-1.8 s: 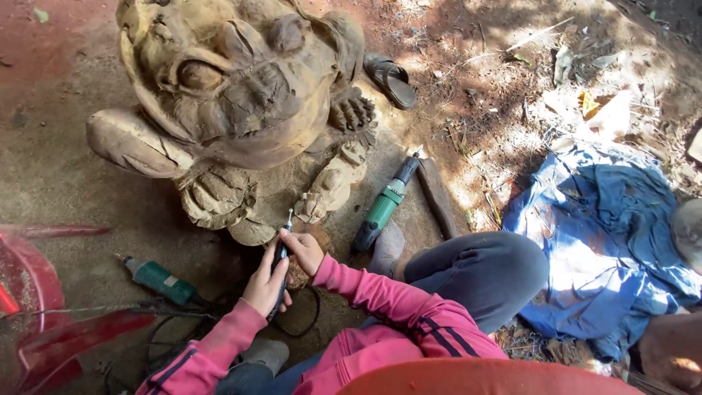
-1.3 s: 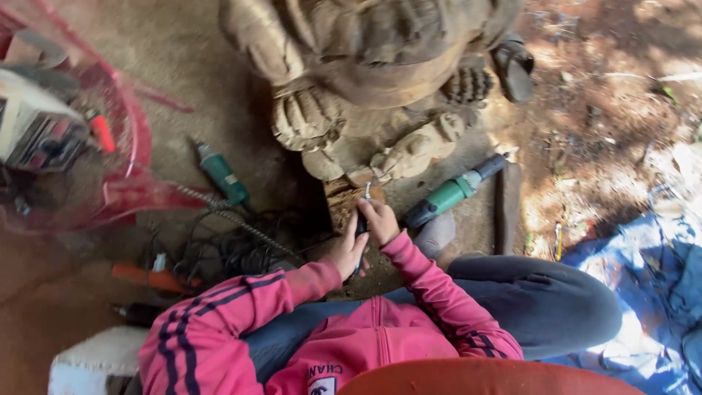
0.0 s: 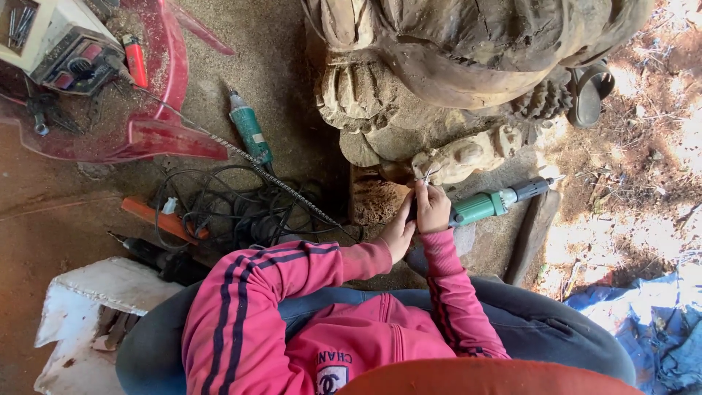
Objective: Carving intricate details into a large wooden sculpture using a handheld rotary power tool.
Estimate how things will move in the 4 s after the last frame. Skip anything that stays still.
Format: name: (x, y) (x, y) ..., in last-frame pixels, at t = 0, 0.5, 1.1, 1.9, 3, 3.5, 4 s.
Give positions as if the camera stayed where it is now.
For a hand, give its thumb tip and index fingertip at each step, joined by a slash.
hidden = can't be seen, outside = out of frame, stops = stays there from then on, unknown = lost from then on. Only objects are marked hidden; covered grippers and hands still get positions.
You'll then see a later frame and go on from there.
black handheld rotary carving tool: (412, 210) (412, 210) (409, 209) (402, 210) stops
left hand: (418, 221)/(415, 190) (417, 218)/(412, 189) (413, 215)/(408, 193) (405, 216)/(401, 189) (403, 214)/(395, 192) (408, 211)/(403, 184) (402, 217)/(399, 190)
right hand: (418, 181)/(410, 191) (414, 183)/(413, 200) (410, 184)/(409, 198) (411, 179)/(412, 188) (398, 179)/(395, 190) (405, 179)/(402, 193) (405, 180)/(400, 194)

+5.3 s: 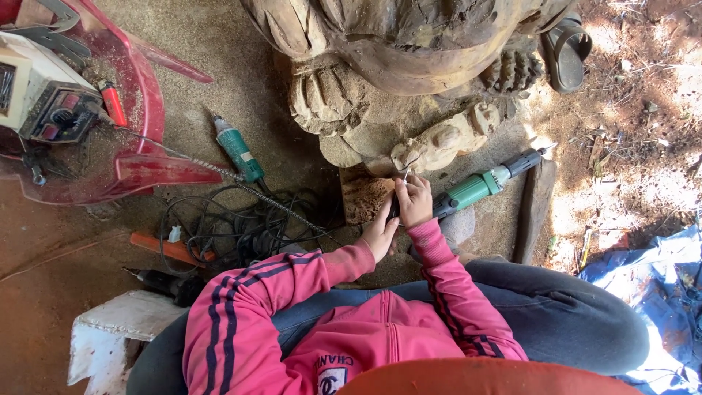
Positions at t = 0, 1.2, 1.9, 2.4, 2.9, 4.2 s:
black handheld rotary carving tool: (396, 205) (393, 204) (359, 207) (313, 183) (320, 146) (324, 143)
left hand: (397, 218)/(392, 195) (395, 214)/(390, 193) (361, 217)/(358, 202) (311, 196)/(310, 176) (324, 152)/(319, 134) (331, 150)/(319, 132)
right hand: (397, 180)/(399, 197) (396, 177)/(392, 190) (364, 190)/(363, 203) (313, 162)/(315, 179) (322, 118)/(321, 138) (317, 116)/(311, 135)

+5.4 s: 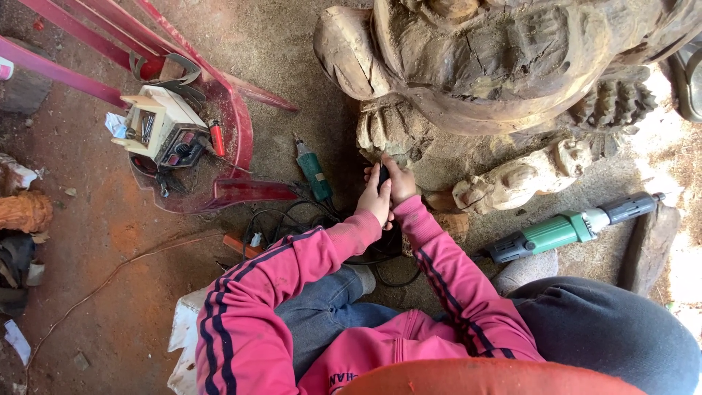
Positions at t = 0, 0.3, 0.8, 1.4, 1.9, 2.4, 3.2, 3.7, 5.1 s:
black handheld rotary carving tool: (383, 177) (383, 175) (389, 176) (389, 175) (390, 174) (389, 172) (390, 190) (395, 177) (389, 176)
left hand: (388, 183)/(379, 167) (389, 184)/(380, 166) (392, 185)/(385, 167) (391, 184)/(385, 167) (391, 183)/(384, 165) (389, 183)/(382, 161) (391, 207)/(383, 173) (390, 187)/(390, 166) (386, 186)/(386, 164)
right hand: (378, 151)/(376, 170) (378, 151)/(375, 170) (388, 154)/(385, 170) (390, 152)/(386, 167) (392, 149)/(388, 165) (391, 149)/(389, 165) (392, 167)/(394, 173) (408, 156)/(413, 168) (401, 156)/(401, 167)

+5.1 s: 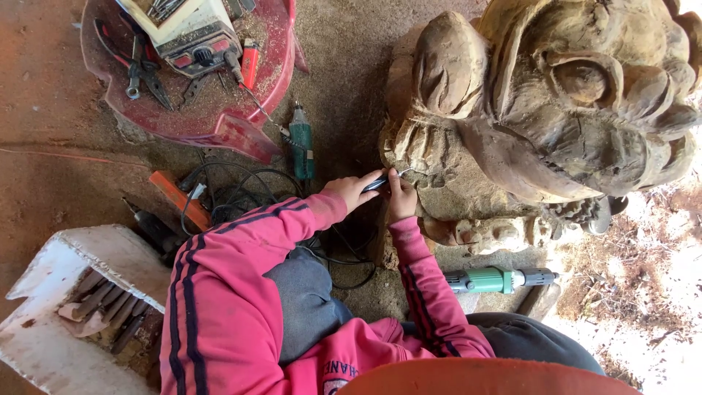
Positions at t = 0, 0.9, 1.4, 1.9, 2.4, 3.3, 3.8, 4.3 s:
black handheld rotary carving tool: (376, 183) (387, 190) (388, 190) (388, 189) (387, 195) (377, 188) stops
left hand: (374, 192)/(381, 171) (388, 199)/(390, 179) (390, 198)/(390, 178) (392, 199)/(392, 177) (390, 205)/(391, 183) (377, 196)/(377, 172) stops

